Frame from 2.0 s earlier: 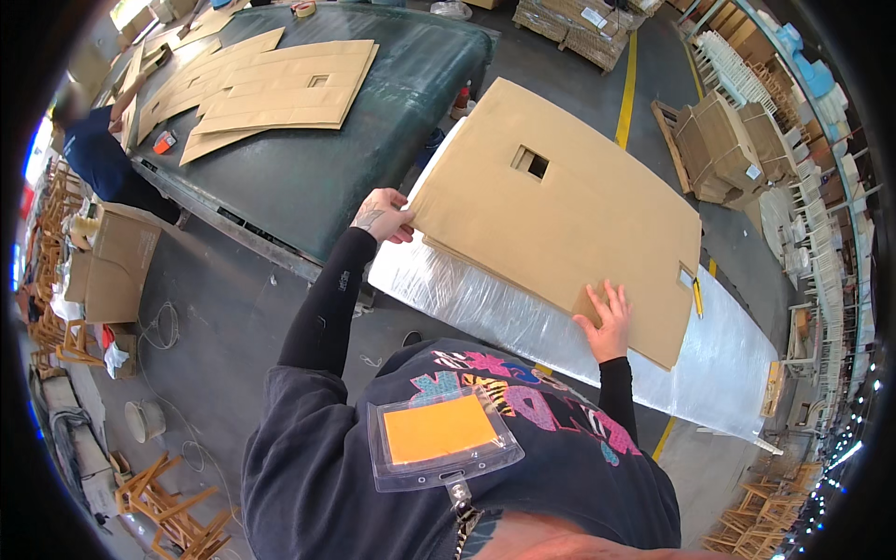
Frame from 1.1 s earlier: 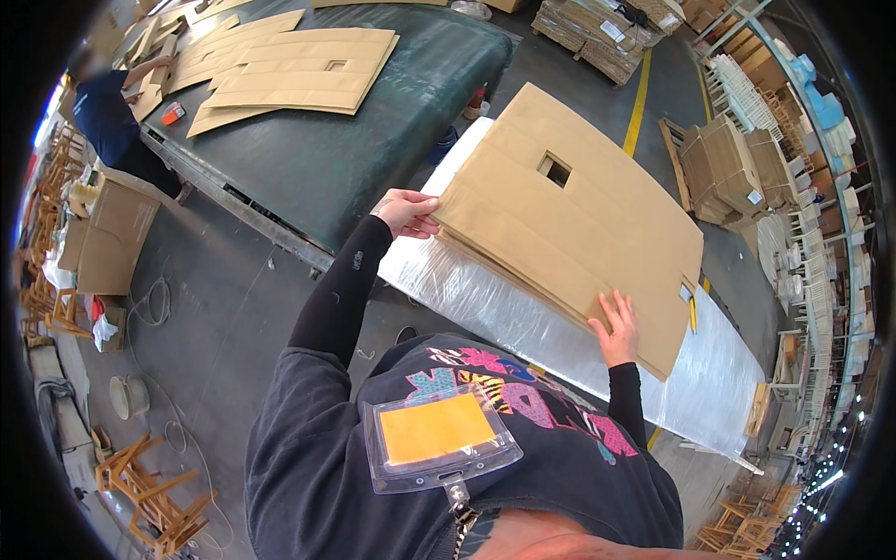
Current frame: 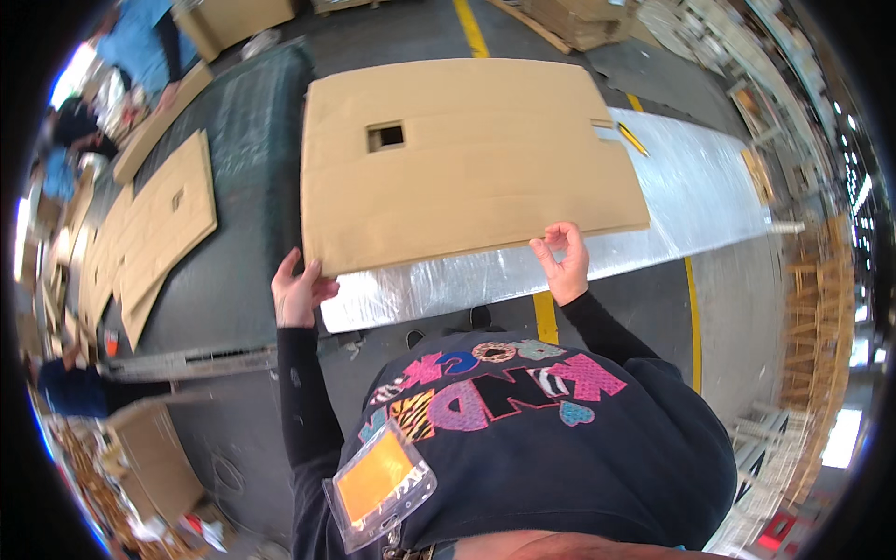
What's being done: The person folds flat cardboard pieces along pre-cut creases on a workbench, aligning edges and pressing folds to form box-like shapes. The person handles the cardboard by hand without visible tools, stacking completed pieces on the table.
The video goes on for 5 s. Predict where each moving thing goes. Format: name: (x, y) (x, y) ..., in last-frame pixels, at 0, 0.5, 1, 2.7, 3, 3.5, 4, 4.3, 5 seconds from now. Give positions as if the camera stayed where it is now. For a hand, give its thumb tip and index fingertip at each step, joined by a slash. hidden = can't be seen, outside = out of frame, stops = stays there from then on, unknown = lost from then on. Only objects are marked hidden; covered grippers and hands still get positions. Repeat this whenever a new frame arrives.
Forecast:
flat brown cardboard sheets with square cutout: (465, 161) (507, 162) (525, 139) (523, 194) (552, 192) (561, 182) (537, 178) (546, 170) (565, 177)
left hand: (315, 260)/(309, 251) (306, 288)/(311, 280) (289, 208)/(297, 211) (467, 276)/(477, 242) (485, 270)/(495, 238) (510, 263)/(512, 254) (513, 301)/(515, 288) (512, 274)/(513, 263) (548, 268)/(548, 251)
right hand: (526, 246)/(544, 225) (621, 171)/(636, 188) (635, 148)/(628, 158) (598, 246)/(615, 204) (585, 253)/(573, 228) (603, 249)/(585, 246) (459, 205)/(436, 178) (460, 205)/(439, 179) (461, 181)/(436, 162)

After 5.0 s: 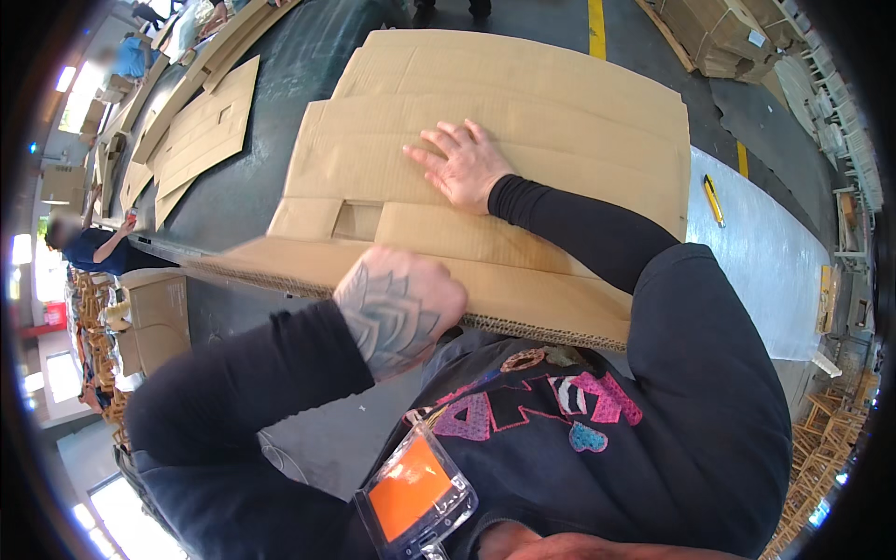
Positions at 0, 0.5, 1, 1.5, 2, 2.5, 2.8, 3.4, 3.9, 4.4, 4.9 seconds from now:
flat brown cardboard sheets with square cutout: (479, 224) (463, 222) (484, 233) (484, 236) (483, 237) (475, 241) (481, 196) (291, 118) (204, 123) stops
left hand: (408, 322)/(423, 303) (424, 352)/(426, 332) (493, 126)/(470, 99) (479, 133)/(472, 93) (470, 153)/(462, 132) (491, 170)/(491, 155) (405, 128)/(401, 111) (178, 153)/(186, 157) (287, 126)/(284, 96) (301, 174)/(324, 182) (324, 138)/(342, 153)
right hand: (428, 175)/(409, 148) (438, 189)/(433, 149) (458, 211)/(452, 166) (459, 212)/(456, 158) (461, 216)/(459, 165) (459, 226)/(466, 188) (451, 209)/(442, 161) (547, 142)/(570, 106) (465, 305)/(490, 240) (488, 290)/(488, 234) (494, 259)/(495, 193)

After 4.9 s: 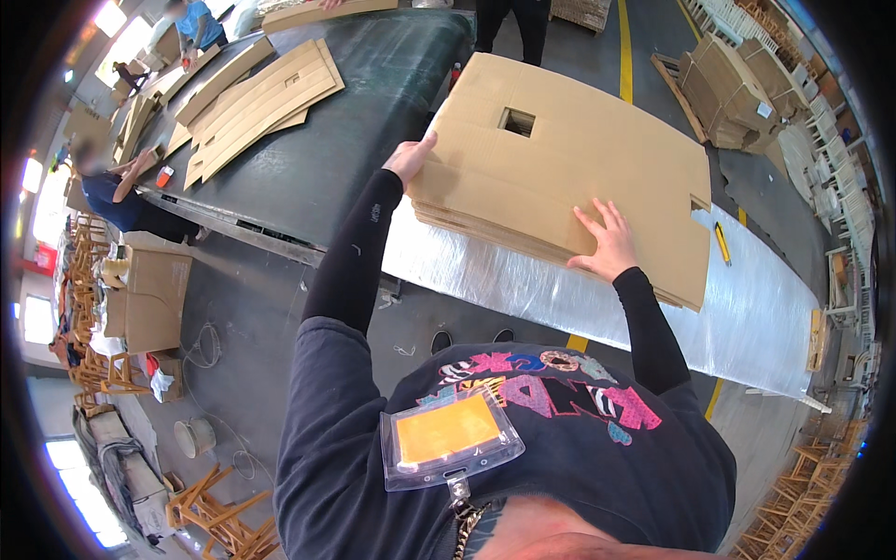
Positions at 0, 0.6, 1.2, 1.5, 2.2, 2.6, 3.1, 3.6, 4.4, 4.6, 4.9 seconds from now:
flat brown cardboard sheets with square cutout: (571, 168) (571, 168) (571, 168) (577, 169) (606, 165) (595, 206) (601, 210) (602, 206) (597, 190) (596, 186) (581, 184)
left hand: (435, 131)/(439, 153) (446, 121)/(452, 143) (462, 130)/(451, 148) (485, 234)/(511, 194) (475, 176)/(497, 154) (490, 240)/(509, 219) (481, 225)/(494, 218) (511, 253)/(528, 239) (534, 251)/(541, 246) (539, 253)/(547, 246) (538, 286)/(540, 276)
right hand: (568, 265)/(576, 208) (582, 262)/(585, 208) (596, 251)/(602, 207) (579, 262)/(586, 213) (645, 230)/(638, 192) (590, 285)/(588, 256) (603, 276)/(595, 260) (584, 291)/(586, 285) (538, 189)/(534, 163) (540, 189)/(533, 166) (527, 181)/(529, 164)

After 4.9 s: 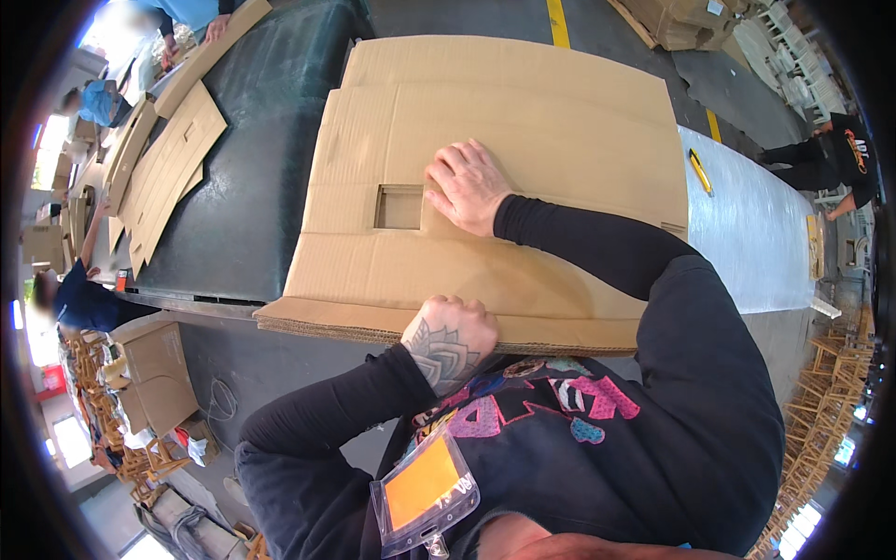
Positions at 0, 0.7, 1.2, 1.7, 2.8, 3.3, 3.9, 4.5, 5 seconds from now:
flat brown cardboard sheets with square cutout: (490, 213) (504, 215) (512, 219) (516, 199) (517, 191) (513, 201) (517, 197) (533, 195) (516, 194)
left hand: (468, 346)/(467, 334) (471, 333)/(478, 317) (502, 222)/(501, 191) (509, 92)/(474, 78) (522, 94)/(499, 75) (519, 103)/(494, 84) (519, 103)/(503, 83) (526, 115)/(518, 98) (439, 106)/(430, 88)
right hand: (433, 199)/(431, 175) (444, 186)/(438, 173) (484, 203)/(468, 194) (482, 204)/(474, 197) (497, 159)/(489, 151) (496, 166)/(483, 159) (482, 156)/(472, 151) (480, 162)/(470, 157) (487, 148)/(489, 142)

